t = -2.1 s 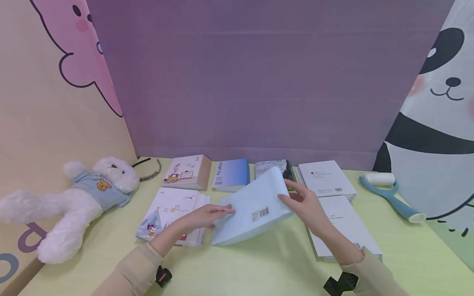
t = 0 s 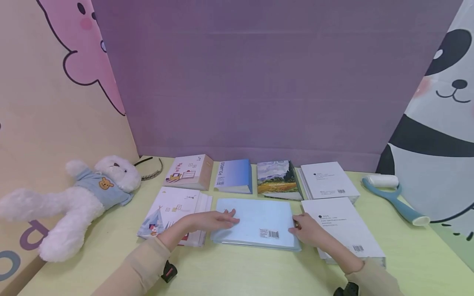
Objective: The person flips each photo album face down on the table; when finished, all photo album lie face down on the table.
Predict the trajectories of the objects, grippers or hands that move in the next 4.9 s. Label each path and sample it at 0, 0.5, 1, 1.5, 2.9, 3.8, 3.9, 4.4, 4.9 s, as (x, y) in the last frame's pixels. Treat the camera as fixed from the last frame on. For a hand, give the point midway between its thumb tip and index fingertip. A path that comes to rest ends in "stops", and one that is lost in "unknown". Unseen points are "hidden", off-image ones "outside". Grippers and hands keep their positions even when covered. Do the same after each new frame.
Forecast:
white album with winter illustration and blue spine: (176, 215) (176, 215) (176, 215) (176, 215) (176, 215) (175, 215) (173, 213) (167, 206) (165, 201)
left hand: (245, 219) (244, 219) (234, 208) (212, 198) (169, 199) (166, 207) (165, 203) (165, 188) (164, 175)
right hand: (298, 220) (297, 219) (279, 203) (245, 195) (196, 211) (196, 217) (193, 216) (185, 206) (181, 204)

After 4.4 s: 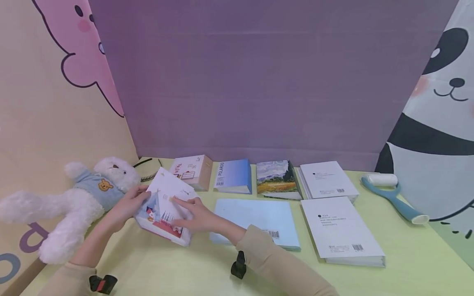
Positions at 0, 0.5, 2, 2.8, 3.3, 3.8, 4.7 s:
white album with winter illustration and blue spine: (167, 206) (164, 202) (173, 204) (181, 204) (187, 207) (180, 212) (177, 214)
left hand: (164, 189) (164, 176) (179, 187) (186, 196) (192, 200) (188, 209) (184, 211)
right hand: (184, 207) (181, 205) (192, 193) (201, 187) (208, 192) (205, 207) (206, 215)

